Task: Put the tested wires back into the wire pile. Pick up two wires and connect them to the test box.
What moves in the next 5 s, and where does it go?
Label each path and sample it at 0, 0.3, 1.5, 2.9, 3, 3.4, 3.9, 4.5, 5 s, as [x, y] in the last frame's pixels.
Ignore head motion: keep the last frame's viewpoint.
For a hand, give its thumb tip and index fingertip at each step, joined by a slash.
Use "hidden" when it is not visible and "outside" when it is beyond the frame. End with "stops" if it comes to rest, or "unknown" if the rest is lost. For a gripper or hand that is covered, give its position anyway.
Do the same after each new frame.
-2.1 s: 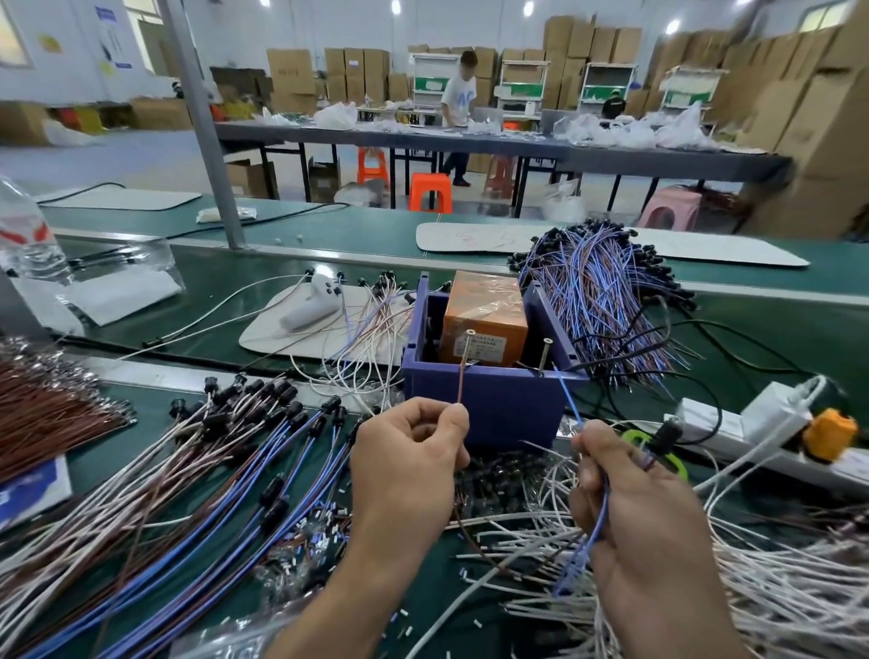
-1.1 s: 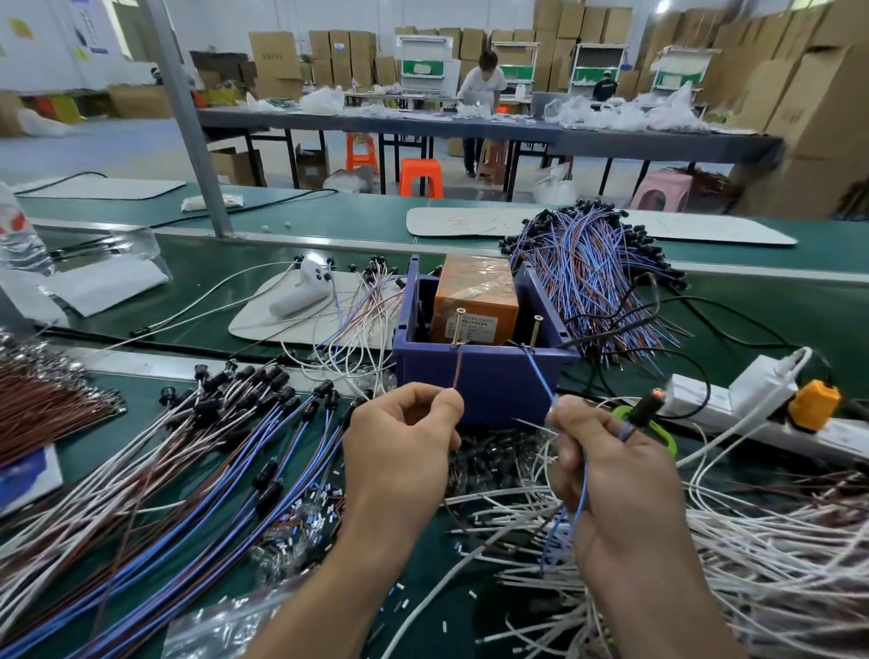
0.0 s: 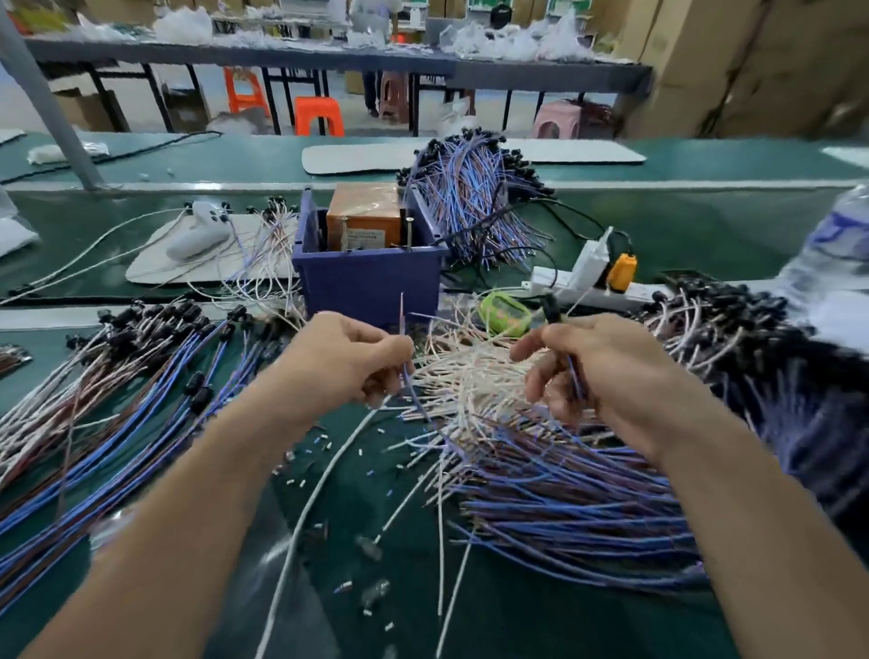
blue and brown wire pair with black lamp socket: [459, 446] [635, 496] hidden hidden hidden hidden hidden hidden hidden
blue and brown wire pair with black lamp socket: hidden hidden hidden [301, 371] [327, 390] [317, 383] [351, 382] [378, 409] [374, 412]
left hand: [411, 344]/[411, 376] [546, 419]/[530, 449] [254, 361]/[260, 367] [279, 390]/[289, 389] [285, 404]/[296, 390] [320, 407]/[327, 390] [326, 396]/[315, 361] [273, 354]/[272, 359] [273, 353]/[276, 363]
right hand: [543, 333]/[516, 364] [718, 345]/[719, 399] [292, 377]/[274, 389] [326, 317]/[302, 323] [346, 301]/[328, 319] [312, 406]/[300, 413] [337, 393]/[347, 410] [341, 356]/[348, 363] [354, 355]/[371, 359]

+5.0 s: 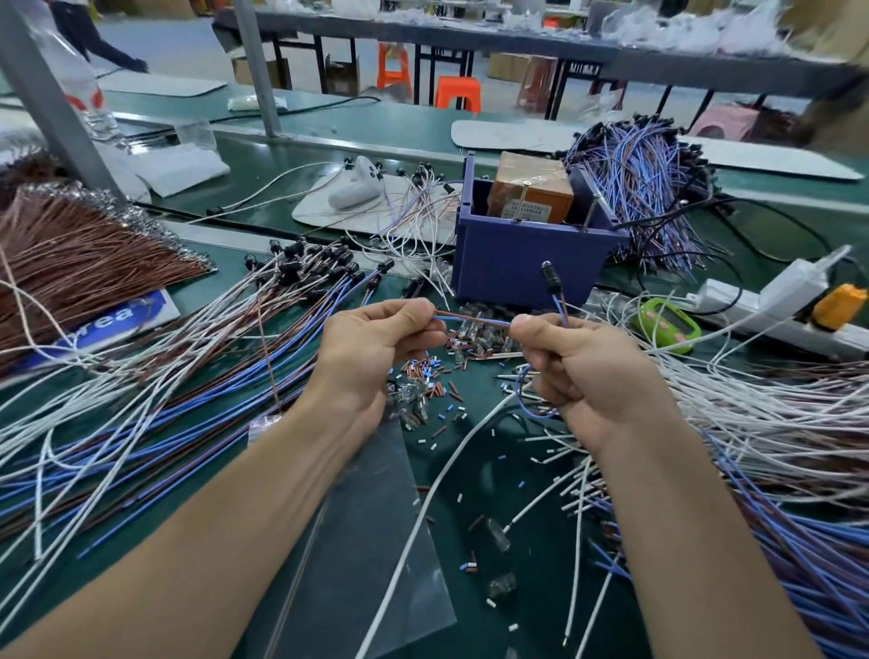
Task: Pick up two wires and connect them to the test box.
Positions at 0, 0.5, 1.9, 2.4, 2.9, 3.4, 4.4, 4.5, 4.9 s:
blue and brown wire pair with black lamp socket: [521, 394] [511, 392] [515, 392] [511, 394] [512, 366] [572, 337] [557, 349] stops
left hand: [429, 309]/[436, 318] [417, 298]/[425, 305] [424, 291]/[430, 303] [384, 283]/[396, 289] [510, 305]/[520, 292] [515, 250]/[530, 258] [511, 271]/[519, 285] stops
right hand: [509, 329]/[532, 337] [498, 335]/[523, 343] [512, 331]/[534, 342] [513, 330]/[533, 338] [527, 303]/[539, 313] [623, 280]/[625, 290] [610, 290]/[607, 295] stops

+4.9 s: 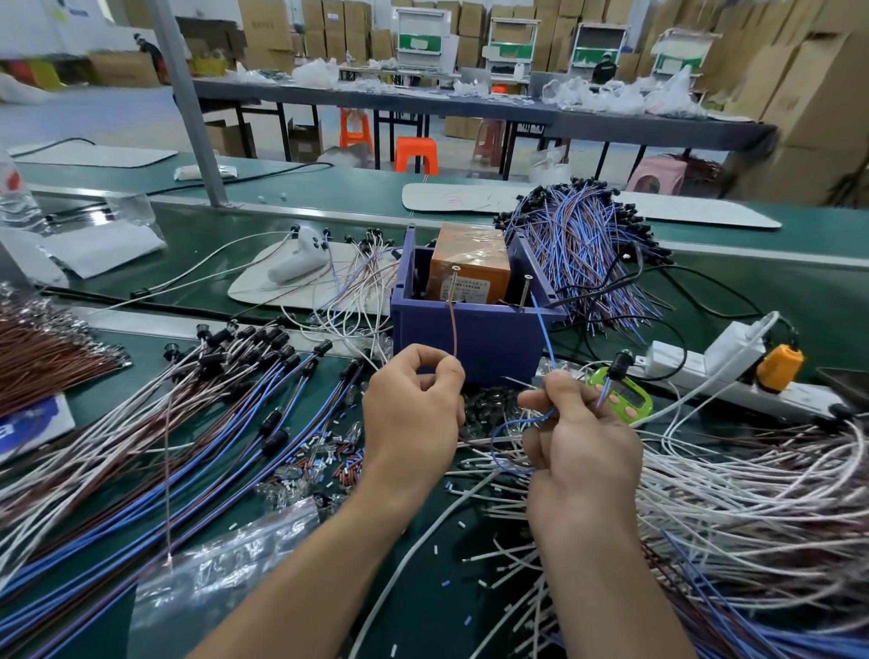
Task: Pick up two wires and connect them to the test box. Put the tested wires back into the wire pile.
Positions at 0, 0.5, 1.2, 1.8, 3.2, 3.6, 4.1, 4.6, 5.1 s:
blue and brown wire pair with black lamp socket: [500, 443] [500, 444] [483, 431] [755, 646] hidden hidden hidden hidden hidden
blue and brown wire pair with black lamp socket: hidden hidden hidden hidden hidden hidden hidden [346, 419] [426, 449]
left hand: [450, 359]/[458, 372] [448, 357]/[458, 371] [455, 369]/[467, 372] [598, 548]/[596, 554] [477, 448]/[467, 463] [296, 412]/[294, 400] [308, 411]/[306, 420] [326, 410]/[327, 428] [341, 439]/[335, 424]
right hand: [549, 373]/[547, 379] [557, 373]/[556, 377] [531, 374]/[509, 390] outside [467, 444]/[473, 486] [357, 425]/[330, 422] [351, 418]/[328, 420] [371, 397]/[346, 395] [521, 359]/[510, 372]

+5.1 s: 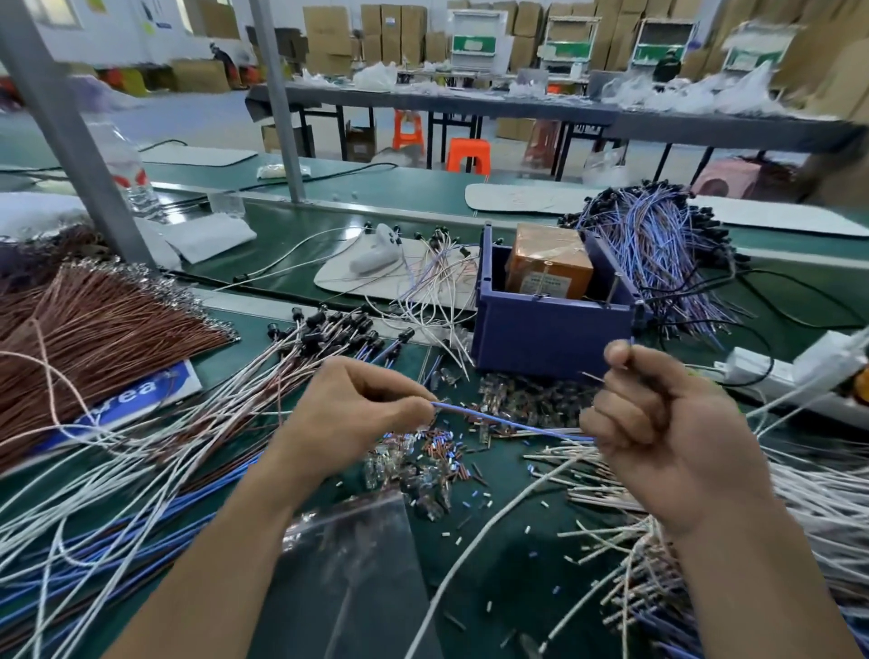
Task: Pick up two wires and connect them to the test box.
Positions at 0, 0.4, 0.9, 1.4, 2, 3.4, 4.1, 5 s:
blue and brown wire pair with black lamp socket: [523, 427] [507, 489] [556, 502] [535, 488] [557, 433] [560, 447] [568, 456] [534, 468]
left hand: [442, 412]/[436, 399] [488, 444]/[491, 432] [420, 377]/[415, 377] [502, 393]/[511, 375] [502, 318]/[519, 328] [527, 333]/[546, 338] [527, 335]/[542, 341] [552, 340]/[541, 359]
right hand: [618, 349]/[610, 360] [460, 446]/[449, 449] [511, 406]/[508, 432] [533, 383]/[521, 400] [606, 366]/[591, 368] [610, 368]/[596, 377] [602, 371]/[584, 380] [545, 375]/[529, 399]

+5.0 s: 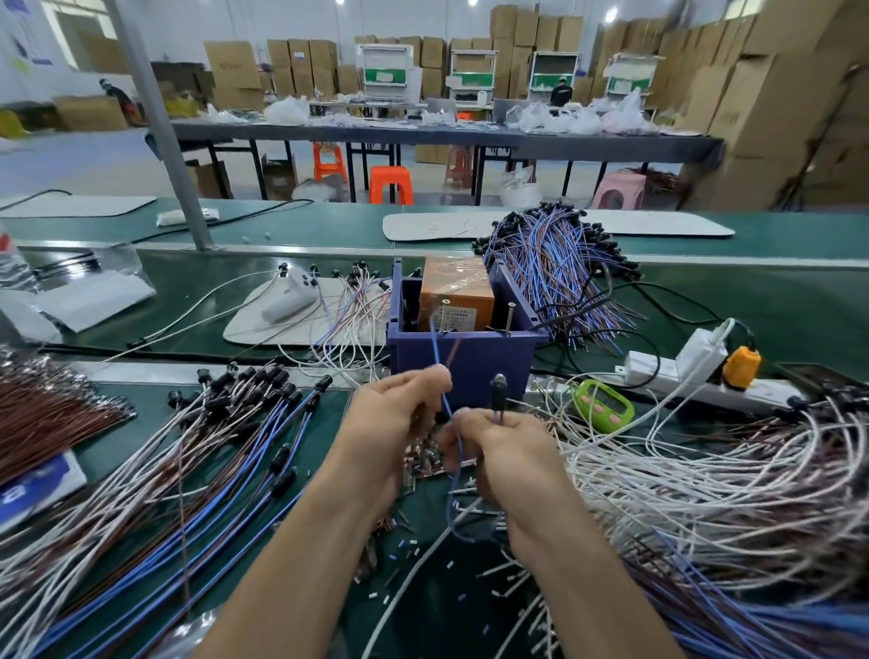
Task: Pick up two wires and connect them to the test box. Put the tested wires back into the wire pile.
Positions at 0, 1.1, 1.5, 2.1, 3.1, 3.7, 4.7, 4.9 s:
blue and brown wire pair with black lamp socket: [452, 510] outside hidden hidden hidden hidden hidden hidden
blue and brown wire pair with black lamp socket: hidden hidden hidden hidden [284, 437] [431, 464] [459, 541] [456, 551]
left hand: [457, 378]/[448, 399] [771, 591]/[722, 629] [711, 512]/[679, 555] [287, 419]/[293, 412] [301, 423]/[289, 413] [399, 475]/[404, 492] [314, 445]/[323, 429] [354, 476]/[349, 443]
right hand: [455, 412]/[440, 440] outside [862, 541]/[868, 554] [380, 469]/[363, 469] [381, 474]/[352, 464] [519, 376]/[504, 372] [411, 511]/[411, 511] [398, 522]/[379, 493]

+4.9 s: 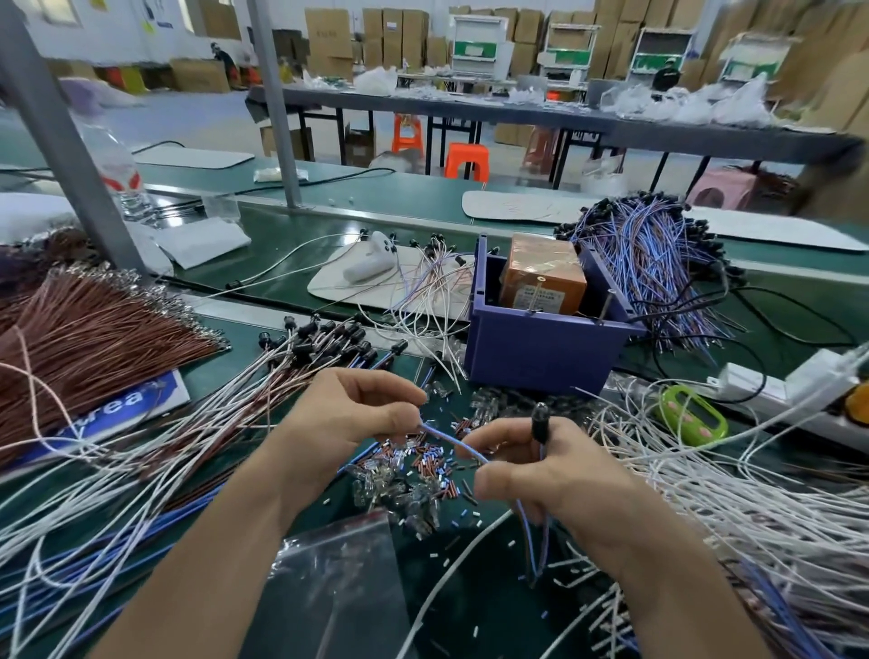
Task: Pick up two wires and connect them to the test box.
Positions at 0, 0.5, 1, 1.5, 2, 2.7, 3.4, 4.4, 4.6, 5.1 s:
blue and brown wire pair with black lamp socket: [527, 530] [520, 524] [510, 499] [523, 490] [560, 445] [553, 465] [561, 467] [547, 507] [726, 584] outside
left hand: [430, 437]/[427, 405] [392, 373]/[391, 359] [507, 401]/[522, 393] [521, 382]/[531, 386] [513, 344]/[519, 354] [524, 349]/[532, 364] [527, 350]/[542, 360] [553, 334]/[562, 348] [617, 382]/[609, 393] [829, 648]/outside
right hand: [473, 488]/[455, 457] [467, 479]/[469, 460] [501, 416]/[501, 422] [525, 395]/[529, 403] [597, 368]/[598, 377] [590, 372]/[591, 382] [591, 368]/[586, 378] [682, 353]/[629, 424] outside outside

